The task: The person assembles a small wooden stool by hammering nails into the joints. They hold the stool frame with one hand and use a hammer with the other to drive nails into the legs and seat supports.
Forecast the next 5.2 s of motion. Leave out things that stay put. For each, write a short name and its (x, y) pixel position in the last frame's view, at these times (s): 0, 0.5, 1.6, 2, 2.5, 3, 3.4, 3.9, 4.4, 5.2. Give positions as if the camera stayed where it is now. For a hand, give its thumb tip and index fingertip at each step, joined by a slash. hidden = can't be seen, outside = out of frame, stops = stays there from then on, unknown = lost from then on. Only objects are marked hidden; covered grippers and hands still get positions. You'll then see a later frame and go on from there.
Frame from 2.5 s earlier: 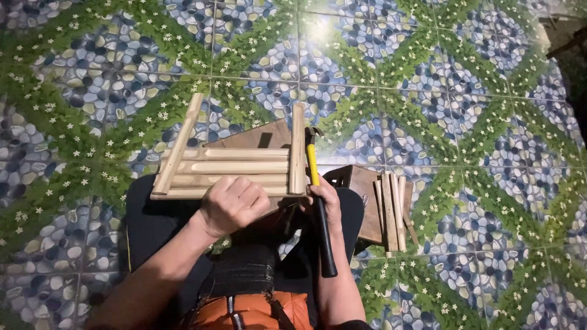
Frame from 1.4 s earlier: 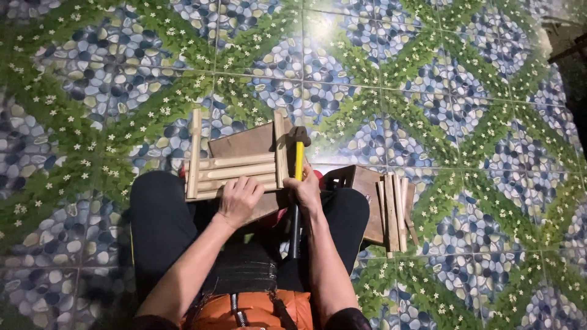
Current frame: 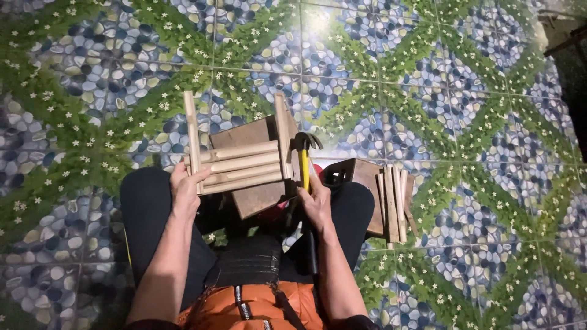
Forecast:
yellow and black claw hammer: (307, 194) (308, 198) (305, 205) (303, 208) (302, 210) (309, 208) (306, 209) (304, 207) (301, 210) (306, 207)
left hand: (212, 170)/(196, 161) (205, 167)/(189, 162) (200, 169)/(188, 168) (201, 168)/(188, 167) (200, 169)/(187, 168) (206, 167)/(194, 166) (200, 169)/(188, 168) (201, 169)/(189, 168) (207, 167)/(194, 165) (200, 170)/(188, 168)
right hand: (299, 190)/(300, 180) (297, 201)/(303, 182) (296, 208)/(300, 187) (292, 212)/(295, 190) (293, 212)/(295, 191) (298, 213)/(304, 189) (296, 212)/(300, 188) (295, 209)/(299, 187) (292, 212)/(294, 191) (296, 211)/(301, 188)

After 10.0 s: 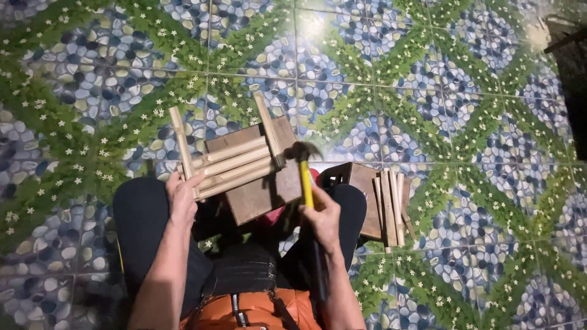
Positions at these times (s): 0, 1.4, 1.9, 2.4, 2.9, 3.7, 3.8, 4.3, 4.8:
bamboo slat stool frame: (234, 167) (272, 193) (269, 186) (255, 169) (243, 176) (249, 173) stops
yellow and black claw hammer: (310, 209) (316, 209) (306, 211) (317, 209) (320, 209) (326, 211) (329, 214) (331, 209) (329, 207)
left hand: (201, 175)/(188, 171) (262, 228)/(269, 239) (245, 210)/(272, 227) (240, 206)/(225, 184) (211, 170)/(210, 156) (289, 211)/(285, 170) (291, 206)/(286, 168) (292, 189)/(282, 159) (291, 188)/(282, 158)
right hand: (299, 208)/(306, 186) (306, 202)/(303, 185) (298, 205)/(292, 187) (306, 202)/(312, 179) (311, 204)/(317, 180) (316, 203)/(319, 179) (321, 206)/(321, 181) (319, 201)/(318, 177) (316, 198)/(317, 175)

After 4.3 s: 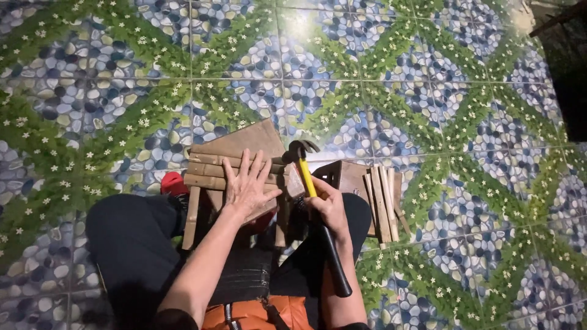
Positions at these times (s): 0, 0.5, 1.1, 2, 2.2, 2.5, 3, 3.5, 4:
bamboo slat stool frame: (235, 174) (234, 173) (233, 172) (234, 174) (233, 174) (228, 182) stops
yellow and black claw hammer: (318, 209) (317, 206) (312, 209) (305, 213) (305, 211) (307, 211) (306, 211) (305, 212) (300, 219)
left hand: (280, 191)/(269, 161) (279, 189)/(268, 159) (274, 189)/(264, 160) (268, 194)/(263, 171) (268, 193)/(266, 166) (272, 196)/(258, 164) (265, 197)/(255, 165) (256, 190)/(256, 162) (265, 195)/(259, 160)
right hand: (306, 201)/(304, 177) (303, 199)/(303, 175) (299, 202)/(299, 176) (291, 201)/(291, 174) (291, 199)/(292, 173) (295, 197)/(293, 173) (292, 199)/(291, 174) (290, 200)/(291, 175) (286, 192)/(281, 178)

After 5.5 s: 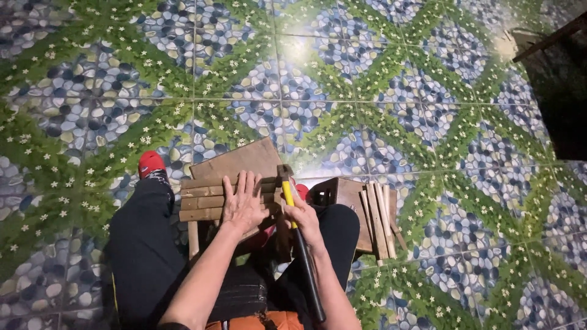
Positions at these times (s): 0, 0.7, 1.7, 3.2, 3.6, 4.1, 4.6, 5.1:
yellow and black claw hammer: (296, 233) (298, 234) (295, 233) (297, 233) (297, 235) (299, 231) (298, 228) (302, 221)

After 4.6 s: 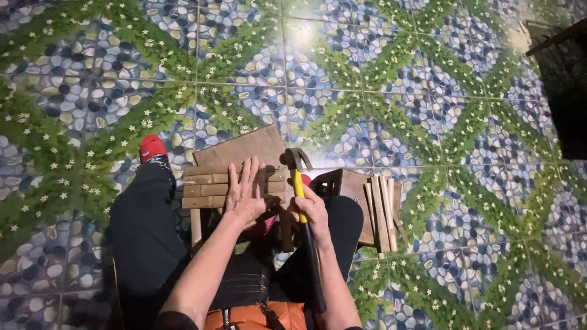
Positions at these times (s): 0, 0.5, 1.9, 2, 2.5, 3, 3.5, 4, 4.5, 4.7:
right hand: (295, 197)/(290, 182) (296, 188)/(288, 181) (288, 198)/(282, 191) (287, 197)/(282, 189) (287, 198)/(282, 194) (292, 198)/(286, 187) (291, 198)/(284, 187) (290, 199)/(284, 194) (291, 199)/(284, 192) (291, 199)/(284, 187)

